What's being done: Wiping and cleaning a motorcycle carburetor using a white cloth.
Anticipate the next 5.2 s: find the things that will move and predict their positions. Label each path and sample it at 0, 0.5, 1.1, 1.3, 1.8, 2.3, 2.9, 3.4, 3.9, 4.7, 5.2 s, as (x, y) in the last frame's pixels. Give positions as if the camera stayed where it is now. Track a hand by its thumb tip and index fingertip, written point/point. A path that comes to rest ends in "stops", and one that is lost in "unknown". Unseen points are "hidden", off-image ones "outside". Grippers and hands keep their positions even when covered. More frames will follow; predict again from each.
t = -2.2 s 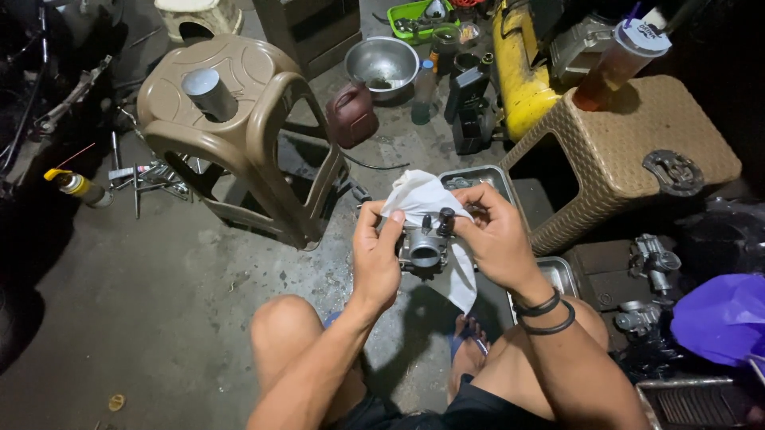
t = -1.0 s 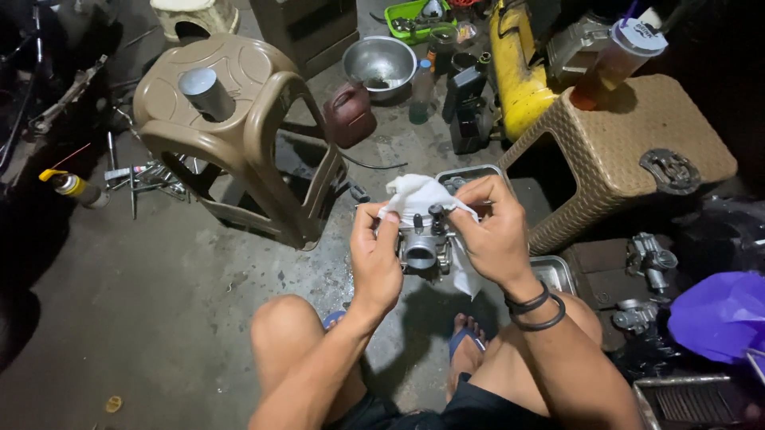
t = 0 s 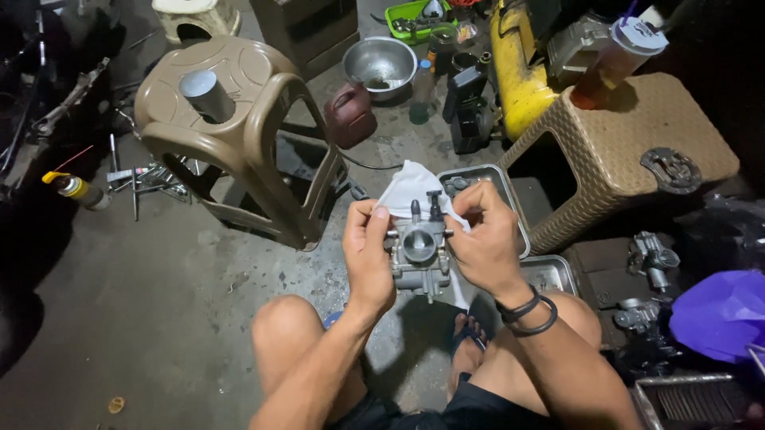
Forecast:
silver metal carburetor: (420, 252) (419, 253) (430, 259) (424, 256) (411, 256) (418, 258) (419, 252) (404, 249) (427, 257) stops
white cloth: (416, 191) (406, 195) (414, 195) (399, 194) (388, 197) (398, 203) (419, 201) (412, 201) (430, 198) stops
left hand: (379, 207)/(385, 211) (370, 212)/(374, 214) (386, 220)/(384, 222) (370, 220)/(369, 221) (349, 215)/(356, 214) (364, 222)/(365, 221) (382, 217)/(385, 215) (366, 203)/(370, 202) (400, 215)/(403, 211) (386, 218)/(386, 219) (385, 216)/(387, 218)
right hand: (449, 214)/(461, 213) (441, 211)/(456, 208) (450, 205)/(469, 208) (445, 209)/(449, 193) (442, 213)/(434, 192) (448, 222)/(439, 211) (465, 225)/(460, 220) (450, 216)/(447, 203) (440, 216)/(457, 199) (458, 207)/(468, 198) (460, 211)/(477, 206)

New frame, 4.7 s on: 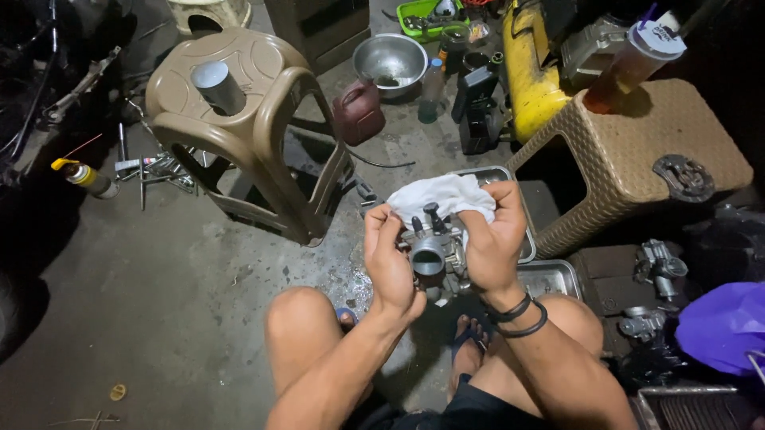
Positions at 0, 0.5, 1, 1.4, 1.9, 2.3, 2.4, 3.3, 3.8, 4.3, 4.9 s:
silver metal carburetor: (434, 258) (434, 256) (432, 261) (432, 265) (434, 269) (447, 260) (455, 254) (414, 182) (402, 181) (390, 148) (362, 160)
white cloth: (441, 196) (441, 197) (439, 198) (438, 204) (437, 206) (461, 196) (466, 193) (513, 163) (530, 137) (506, 174) (541, 138)
left hand: (395, 216)/(395, 217) (394, 214)/(396, 216) (388, 209)/(390, 208) (395, 207)/(397, 210) (400, 206)/(400, 211) (395, 216)/(416, 199) (449, 259)/(419, 189) (427, 183)/(415, 149) (372, 167)/(406, 143) (350, 140)/(398, 116) (333, 159)/(368, 143)
right hand: (468, 208)/(478, 198) (470, 212)/(488, 207) (462, 214)/(488, 212) (456, 217)/(483, 218) (456, 221)/(480, 223) (487, 205)/(498, 204) (494, 202)/(509, 200) (547, 139)/(549, 122) (547, 120)/(545, 110) (519, 154)/(512, 143) (552, 149)/(558, 125)

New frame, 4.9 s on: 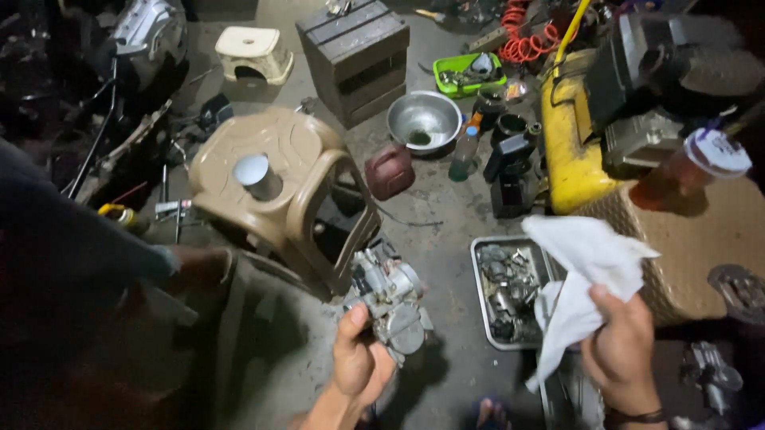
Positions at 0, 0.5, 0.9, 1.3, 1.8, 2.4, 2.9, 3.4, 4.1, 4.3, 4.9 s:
silver metal carburetor: (391, 301) (394, 338) (402, 334) (397, 345) (403, 362) (409, 350) (410, 359) (413, 366) (411, 353) (417, 352) (400, 346)
white cloth: (581, 272) (529, 303) (471, 333) (436, 337) (429, 342) (482, 331) (453, 336) (447, 345) (450, 412) (452, 399) (441, 359)
left hand: (361, 306)/(398, 275) (362, 317)/(409, 303) (365, 314)/(394, 295) (369, 306)/(405, 313) (390, 332)/(413, 337) (381, 321)/(414, 320) (384, 356)/(410, 331) (413, 391)/(406, 332) (381, 336)/(410, 310) (390, 340)/(413, 312) (384, 350)/(396, 319)
right hand: (593, 290)/(599, 259) (545, 310)/(551, 283) (487, 333)/(476, 298) (439, 367)/(427, 346) (435, 370)/(426, 350) (480, 338)/(482, 321) (449, 358)/(446, 345) (441, 372)/(445, 355) (447, 358)/(460, 365) (453, 348)/(463, 351) (433, 376)/(439, 360)

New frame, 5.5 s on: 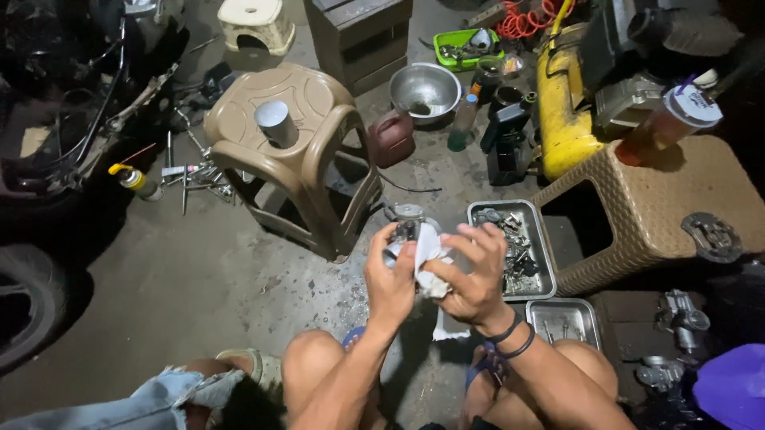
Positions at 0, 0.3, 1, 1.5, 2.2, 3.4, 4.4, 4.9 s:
silver metal carburetor: (406, 236) (414, 238) (404, 233) (404, 229) (406, 269) (413, 271) (331, 313) (347, 309)
white cloth: (434, 263) (440, 269) (420, 258) (415, 272) (457, 271) (442, 295) (369, 275) (382, 276)
left hand: (409, 242)/(400, 226) (421, 243)/(408, 226) (393, 243)/(398, 227) (403, 248)/(398, 233) (351, 238)/(421, 234) (387, 255)/(415, 250) (361, 328)/(311, 298) (369, 322)/(330, 292)
right hand: (420, 287)/(424, 265) (419, 287)/(432, 263) (430, 276)/(419, 258) (418, 292)/(411, 269) (459, 278)/(455, 271) (436, 286)/(434, 268) (361, 284)/(356, 259) (396, 249)/(389, 271)

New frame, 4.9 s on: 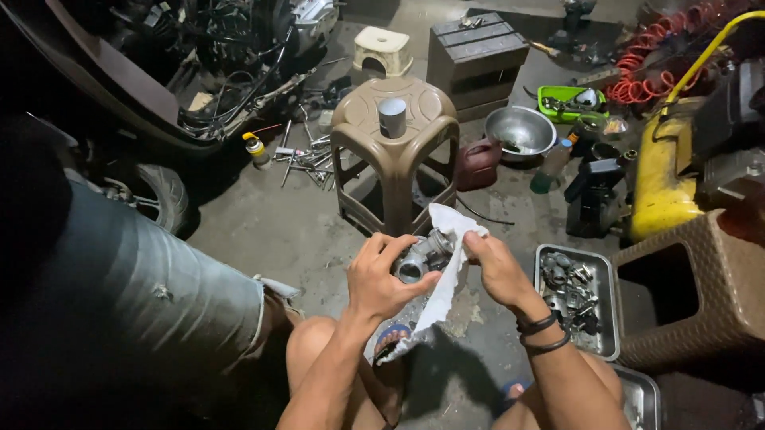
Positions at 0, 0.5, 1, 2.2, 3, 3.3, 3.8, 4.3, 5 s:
silver metal carburetor: (423, 258) (422, 271) (428, 272) (420, 258) (429, 261) (433, 261) (435, 260) (430, 264) (481, 267)
white cloth: (451, 257) (442, 270) (451, 266) (440, 228) (438, 220) (439, 223) (431, 230) (458, 233) (541, 229)
left hand: (440, 273)/(412, 242) (447, 285)/(424, 253) (449, 288)/(430, 255) (401, 233)/(422, 237) (410, 237)/(427, 241) (417, 236)/(433, 240) (418, 236)/(433, 242) (405, 235)/(431, 236) (460, 228)/(482, 217)
right hand: (471, 234)/(458, 256) (435, 242)/(439, 246) (453, 254)/(444, 256) (463, 239)/(453, 231) (450, 254)/(444, 237) (450, 256)/(445, 240) (455, 256)/(452, 246) (470, 257)/(457, 250) (535, 213)/(537, 213)

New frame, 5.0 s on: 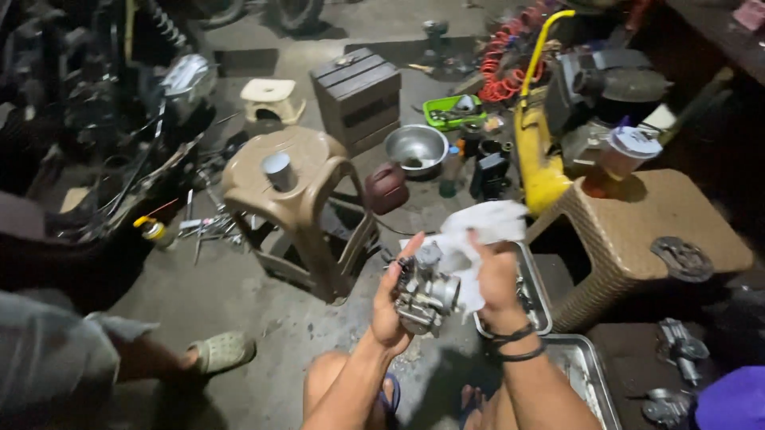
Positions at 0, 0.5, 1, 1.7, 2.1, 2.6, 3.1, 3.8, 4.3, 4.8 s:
silver metal carburetor: (426, 291) (432, 243) (423, 254) (435, 257) (432, 256) (423, 255) (427, 257) (443, 247) (461, 257) (456, 253)
white cloth: (476, 239) (507, 243) (512, 254) (477, 247) (476, 250) (491, 287) (459, 280) (501, 255) (527, 246) (527, 250)
left hand: (395, 258)/(417, 236) (434, 258)/(426, 241) (391, 235)/(444, 241) (417, 242)/(423, 236) (416, 245)/(422, 237) (393, 251)/(402, 229) (422, 262)/(411, 239) (457, 278)/(425, 233) (496, 291)/(464, 239) (445, 259)/(457, 237)
right hand: (467, 225)/(469, 222) (546, 228)/(532, 212) (555, 244)/(537, 222) (455, 269)/(459, 249) (447, 271)/(458, 247) (458, 293)/(462, 272) (448, 293)/(456, 265) (464, 279)/(471, 262) (523, 241)/(501, 235) (552, 236)/(521, 214)

